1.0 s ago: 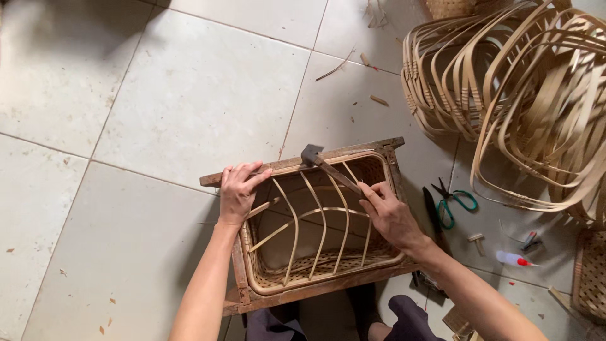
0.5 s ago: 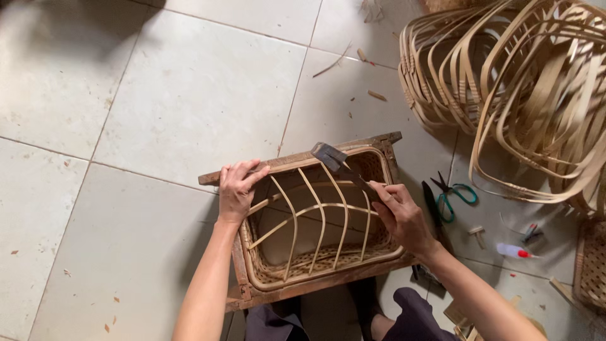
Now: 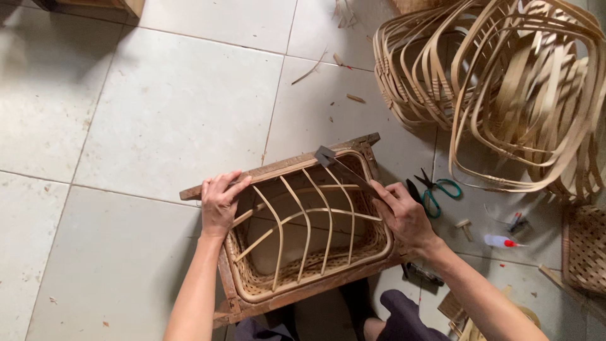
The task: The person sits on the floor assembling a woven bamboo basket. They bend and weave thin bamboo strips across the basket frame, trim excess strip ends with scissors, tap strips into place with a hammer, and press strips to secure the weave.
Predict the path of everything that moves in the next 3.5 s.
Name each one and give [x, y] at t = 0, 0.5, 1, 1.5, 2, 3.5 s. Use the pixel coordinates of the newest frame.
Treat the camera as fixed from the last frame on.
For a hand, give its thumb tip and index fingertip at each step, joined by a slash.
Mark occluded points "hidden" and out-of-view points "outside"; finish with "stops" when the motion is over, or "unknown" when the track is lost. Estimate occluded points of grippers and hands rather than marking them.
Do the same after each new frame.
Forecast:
hammer with wooden handle: [347, 171] [350, 174] [374, 168] [389, 177] [403, 196] [347, 294]
left hand: [235, 193]/[248, 176] [237, 193]/[248, 178] [238, 194]/[248, 180] [239, 193]/[248, 179] [239, 192]/[248, 180] [247, 278]/[218, 242]
right hand: [374, 204]/[371, 181] [375, 201]/[373, 178] [393, 203]/[395, 181] [406, 207]/[410, 185] [419, 227]/[425, 207] [391, 304]/[375, 287]

